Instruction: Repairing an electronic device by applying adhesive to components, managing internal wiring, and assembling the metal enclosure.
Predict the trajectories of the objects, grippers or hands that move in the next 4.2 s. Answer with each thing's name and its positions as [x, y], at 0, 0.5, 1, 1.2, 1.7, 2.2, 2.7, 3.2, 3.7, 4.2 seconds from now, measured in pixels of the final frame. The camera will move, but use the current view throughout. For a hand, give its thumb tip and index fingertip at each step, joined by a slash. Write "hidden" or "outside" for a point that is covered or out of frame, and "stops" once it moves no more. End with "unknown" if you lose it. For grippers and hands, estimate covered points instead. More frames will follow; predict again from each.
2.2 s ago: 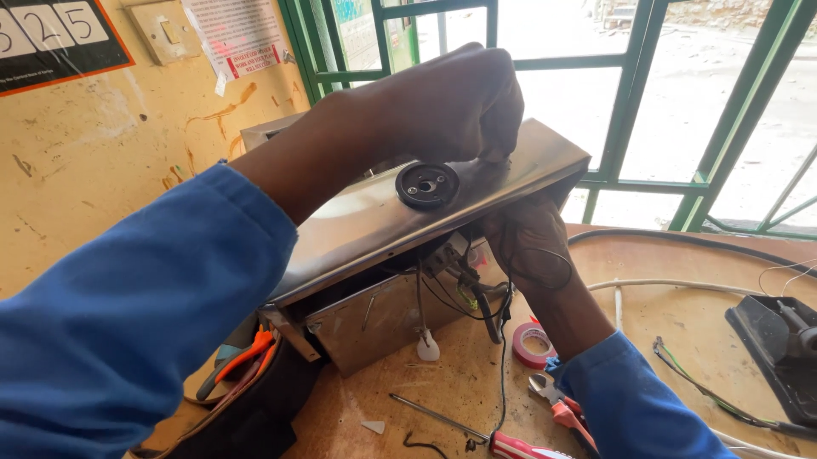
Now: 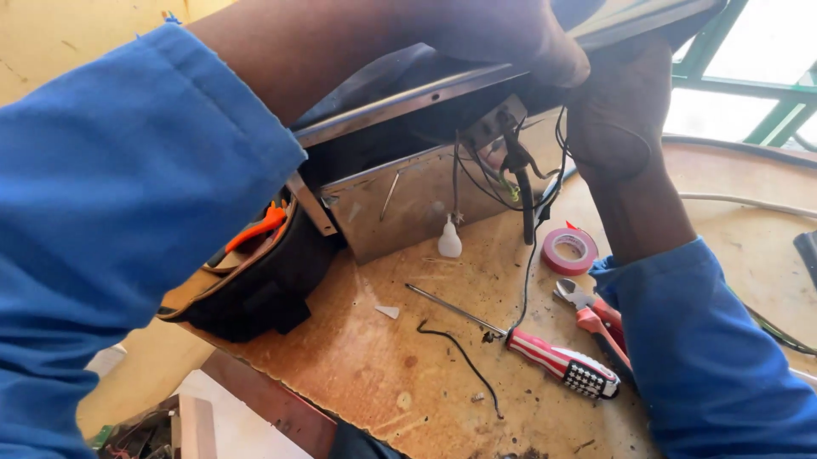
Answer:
small white conical glue cap: [388, 311] [388, 311] [388, 311] [388, 311] [388, 311] [390, 314] [438, 237] hidden hidden hidden
right hand: [562, 51]/[585, 69] [566, 29]/[583, 38] [573, 10]/outside [573, 40]/outside [580, 45]/[590, 1] [587, 44]/[592, 35] [579, 76]/[567, 55] [575, 61]/[558, 49] [576, 49]/[563, 34] [575, 49]/[566, 35]

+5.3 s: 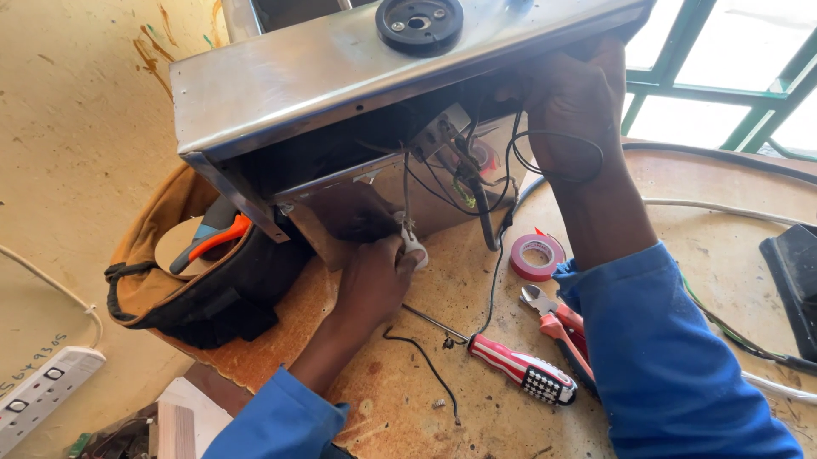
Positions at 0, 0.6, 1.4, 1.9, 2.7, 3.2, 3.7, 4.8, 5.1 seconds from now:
small white glue bottle: [415, 252] [319, 290] stops
small white conical glue cap: [406, 235] [300, 270] [313, 266] stops
left hand: [419, 254]/[404, 268] [320, 294]/[310, 311] outside outside outside outside outside outside outside
right hand: [511, 67]/[504, 56] [506, 85]/[517, 73] [521, 42]/outside [520, 36]/outside [500, 71]/[518, 37] [497, 77]/[519, 38] [492, 81]/[497, 54] [497, 35]/[501, 30] [497, 52]/[495, 48]

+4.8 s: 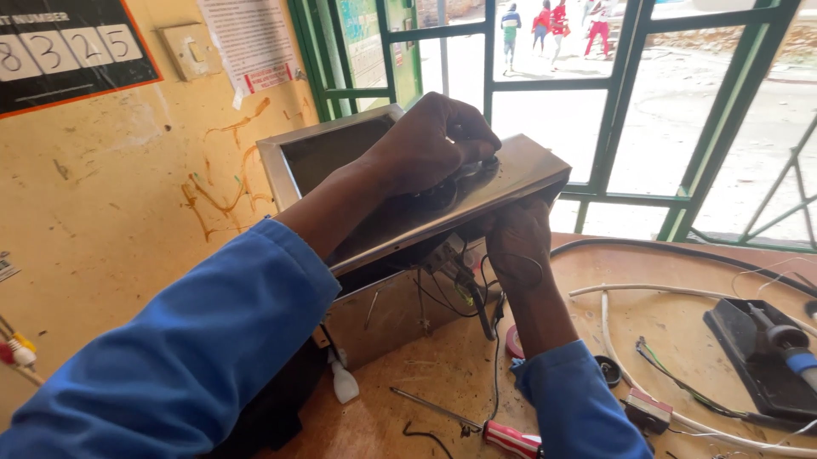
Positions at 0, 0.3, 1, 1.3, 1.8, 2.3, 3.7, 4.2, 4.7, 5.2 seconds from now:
left hand: [493, 146]/[501, 145] [493, 148]/[500, 147] [491, 151]/[485, 158] [489, 152]/[485, 159] [491, 152]/[484, 158] [491, 153]/[485, 159] [468, 153]/[491, 157] [467, 153]/[492, 155] [490, 170]/[496, 141] [474, 231]/[477, 180]
right hand: [483, 193]/[485, 190] [483, 201]/[482, 199] [487, 207]/[484, 205] [483, 218]/[491, 203] [491, 201]/[494, 192] [484, 195]/[495, 175] [491, 183]/[495, 163] [492, 183]/[497, 171] [493, 176]/[493, 161] [485, 205]/[499, 156]

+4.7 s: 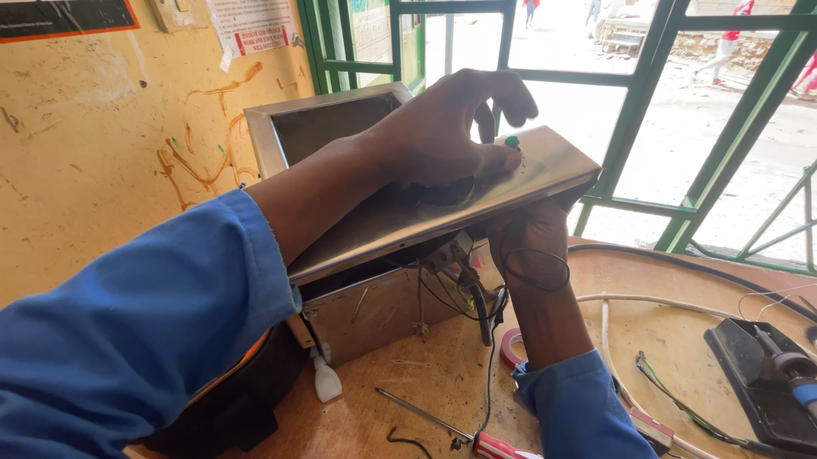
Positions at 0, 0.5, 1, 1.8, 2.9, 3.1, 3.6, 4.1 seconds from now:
left hand: [519, 159]/[528, 126] [498, 230]/[505, 170] [495, 263]/[526, 173] [553, 265]/[540, 151] [537, 174]/[487, 149] [529, 191]/[487, 165] [509, 204]/[483, 177] [497, 159]/[507, 133]
right hand: [516, 168]/[516, 150] [506, 200]/[525, 145] [515, 177]/[525, 147] [521, 172]/[528, 144] [512, 172]/[533, 137] [514, 168]/[532, 135] [511, 165]/[522, 135] [512, 175]/[517, 146]

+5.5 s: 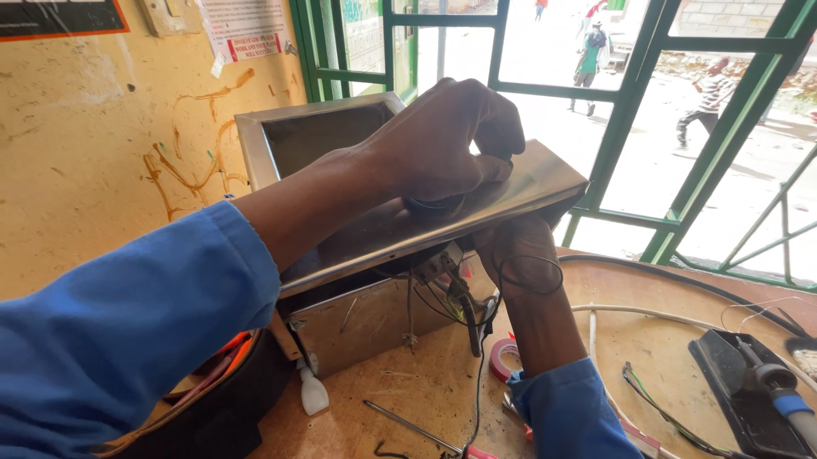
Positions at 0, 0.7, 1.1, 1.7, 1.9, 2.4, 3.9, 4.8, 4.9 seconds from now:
left hand: [506, 173]/[513, 159] [511, 160]/[526, 147] [515, 140]/[525, 134] [495, 145]/[513, 154] [508, 145]/[516, 151] [515, 145]/[516, 152] stops
right hand: [493, 192]/[496, 171] [496, 173]/[502, 190] [494, 176]/[499, 188] [509, 171]/[497, 159] [543, 175]/[504, 154] [515, 181]/[500, 160] [494, 189]/[499, 170] [540, 190]/[509, 169] [551, 187]/[510, 166]

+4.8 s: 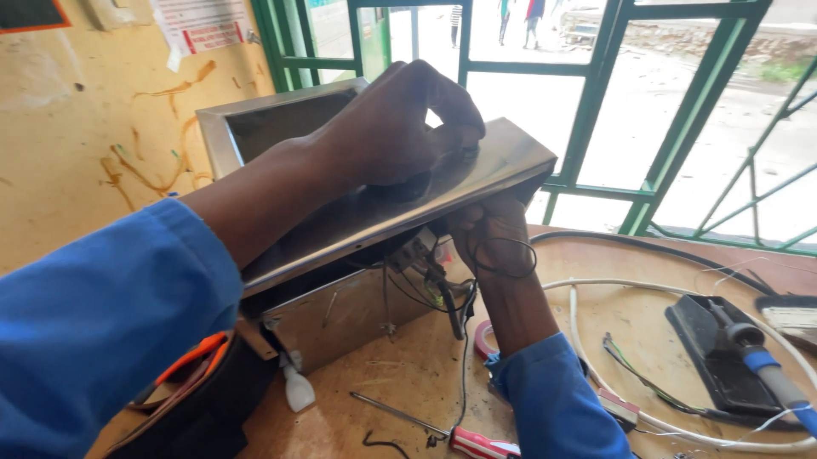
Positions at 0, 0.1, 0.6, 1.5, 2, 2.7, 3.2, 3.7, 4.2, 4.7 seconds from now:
left hand: [477, 131]/[479, 142] [475, 133]/[480, 142] [473, 135]/[481, 149] [476, 131]/[476, 149] [483, 134]/[488, 132] [482, 137]/[490, 133] [461, 144]/[482, 134] [469, 150]/[484, 139] [471, 151]/[487, 134] [460, 134]/[485, 129]
right hand: [509, 173]/[477, 153] [519, 170]/[478, 150] [518, 157]/[468, 146] [512, 159]/[466, 150] [488, 161]/[469, 157] [471, 164]/[472, 171] [472, 178]/[469, 183] [475, 187]/[475, 187] [465, 196]/[463, 194] [469, 203]/[461, 206]

